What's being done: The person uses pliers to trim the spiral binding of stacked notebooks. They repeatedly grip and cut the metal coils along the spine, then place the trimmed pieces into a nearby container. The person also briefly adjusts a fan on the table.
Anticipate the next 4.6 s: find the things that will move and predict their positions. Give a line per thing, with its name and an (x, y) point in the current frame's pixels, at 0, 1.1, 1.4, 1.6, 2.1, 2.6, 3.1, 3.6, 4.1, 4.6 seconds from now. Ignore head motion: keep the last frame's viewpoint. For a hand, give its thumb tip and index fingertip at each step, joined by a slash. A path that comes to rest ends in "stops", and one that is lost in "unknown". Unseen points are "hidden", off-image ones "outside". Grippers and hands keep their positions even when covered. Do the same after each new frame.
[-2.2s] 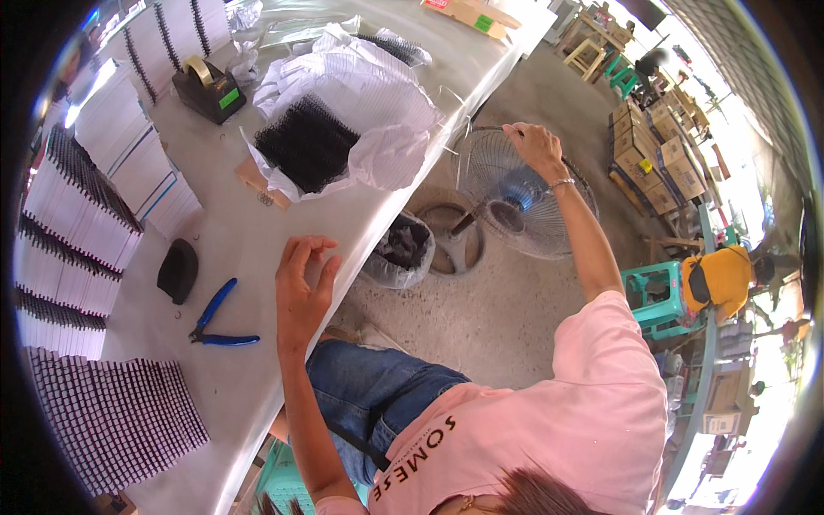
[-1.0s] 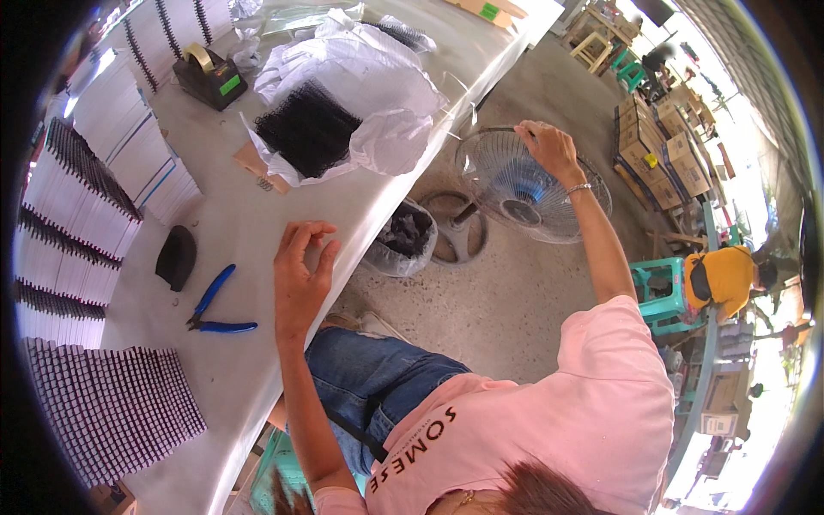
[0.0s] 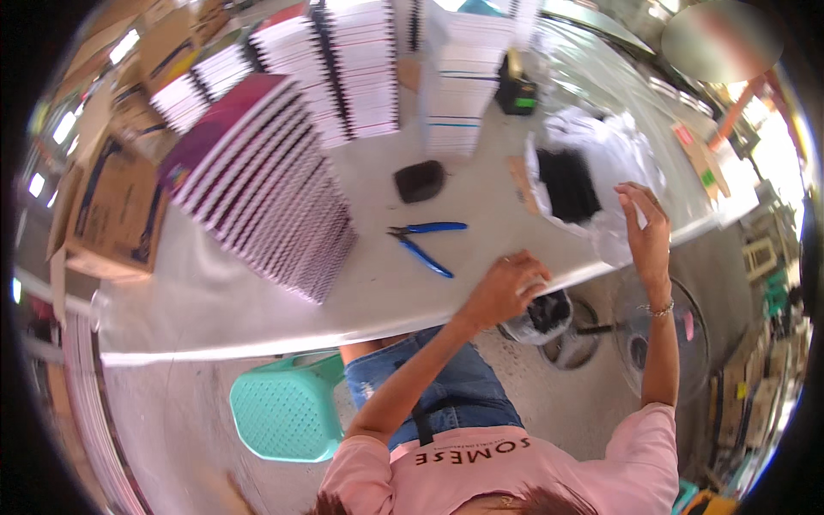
blue-handled cutting pliers: (418, 239) (371, 212) (334, 198) (338, 205) (284, 233) (261, 229) (273, 245) (285, 240) (275, 256) (290, 260)
left hand: (537, 285)/(541, 277) (143, 153)/(153, 135) (170, 137)/(186, 129) (174, 153)/(185, 133) (175, 165)/(204, 140) stops
right hand: (625, 197)/(622, 188) (364, 257)/(376, 198) (324, 252)/(345, 179) (331, 258)/(349, 187) (296, 271)/(299, 196) (272, 268)/(273, 201) (286, 279)/(287, 209) (286, 277)/(294, 216) (281, 284)/(285, 254) (289, 288)/(293, 235)

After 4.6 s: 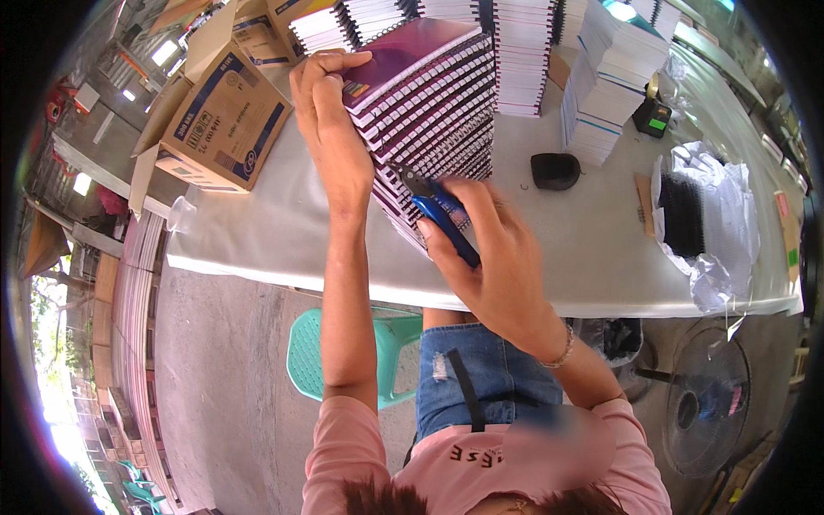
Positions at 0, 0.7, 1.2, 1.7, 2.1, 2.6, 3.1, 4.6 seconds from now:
blue-handled cutting pliers: (433, 205) (426, 207) (438, 208) (432, 211) (442, 212) (430, 222) (435, 220) (444, 231)
left hand: (330, 80)/(367, 64) (326, 77)/(363, 61) (315, 72)/(353, 53) (318, 67)/(353, 55) (318, 71)/(351, 63) stops
right hand: (426, 230)/(447, 180) (421, 237)/(438, 190) (433, 237)/(458, 181) (431, 237)/(453, 184) (430, 241)/(442, 197) (432, 246)/(432, 222) (431, 239)/(454, 194) (437, 249)/(453, 214)

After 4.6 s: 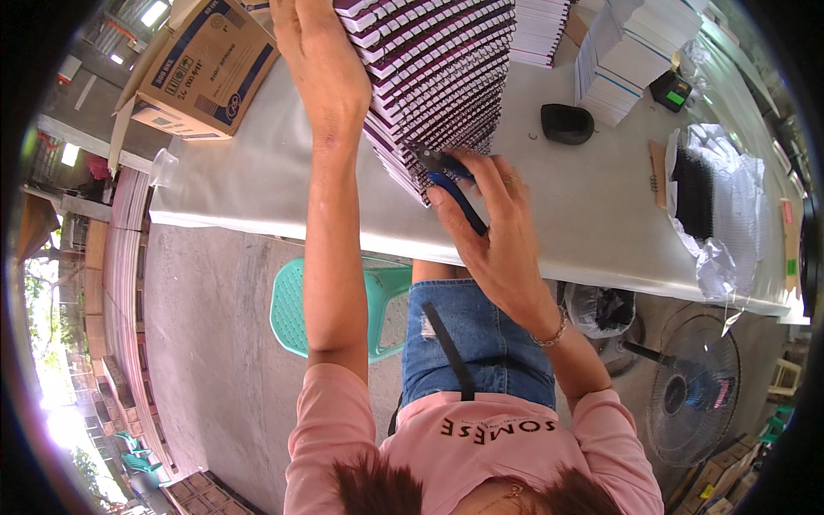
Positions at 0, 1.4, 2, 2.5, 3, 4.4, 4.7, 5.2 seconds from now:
blue-handled cutting pliers: (444, 174) (447, 185) (445, 187) (447, 194) (441, 192) (443, 198) (436, 195) (434, 199)
right hand: (435, 194)/(456, 155) (433, 204)/(439, 182) (434, 211)/(460, 164) (427, 209)/(444, 179) (428, 215)/(453, 172) (428, 214)/(451, 171) (426, 220)/(452, 173) (428, 229)/(453, 182)

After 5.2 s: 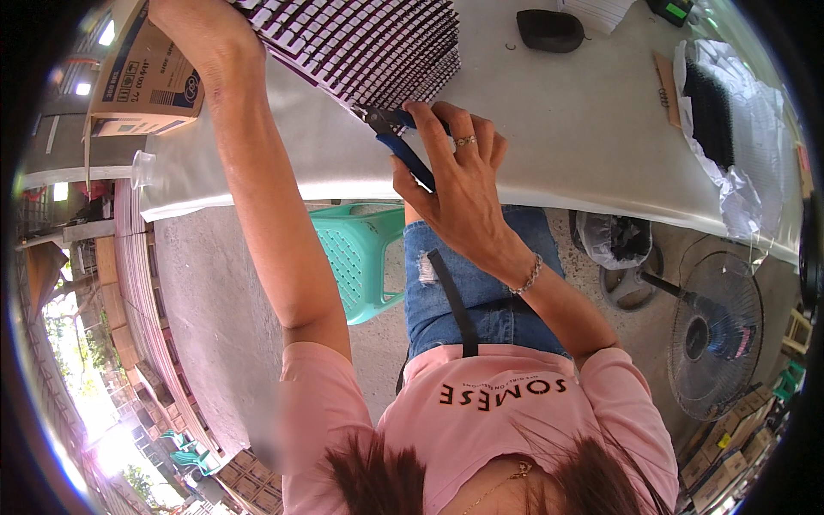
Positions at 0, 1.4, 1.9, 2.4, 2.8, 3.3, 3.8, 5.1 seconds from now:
blue-handled cutting pliers: (395, 131) (415, 128) (411, 130) (412, 134) (412, 133) (421, 131) (420, 137) (421, 140)
right hand: (396, 165)/(414, 107) (410, 159)/(431, 107) (408, 155)/(416, 129) (407, 162)/(430, 113) (408, 161)/(431, 113) (416, 157)/(434, 115) (414, 155)/(425, 137) (417, 162)/(437, 120)

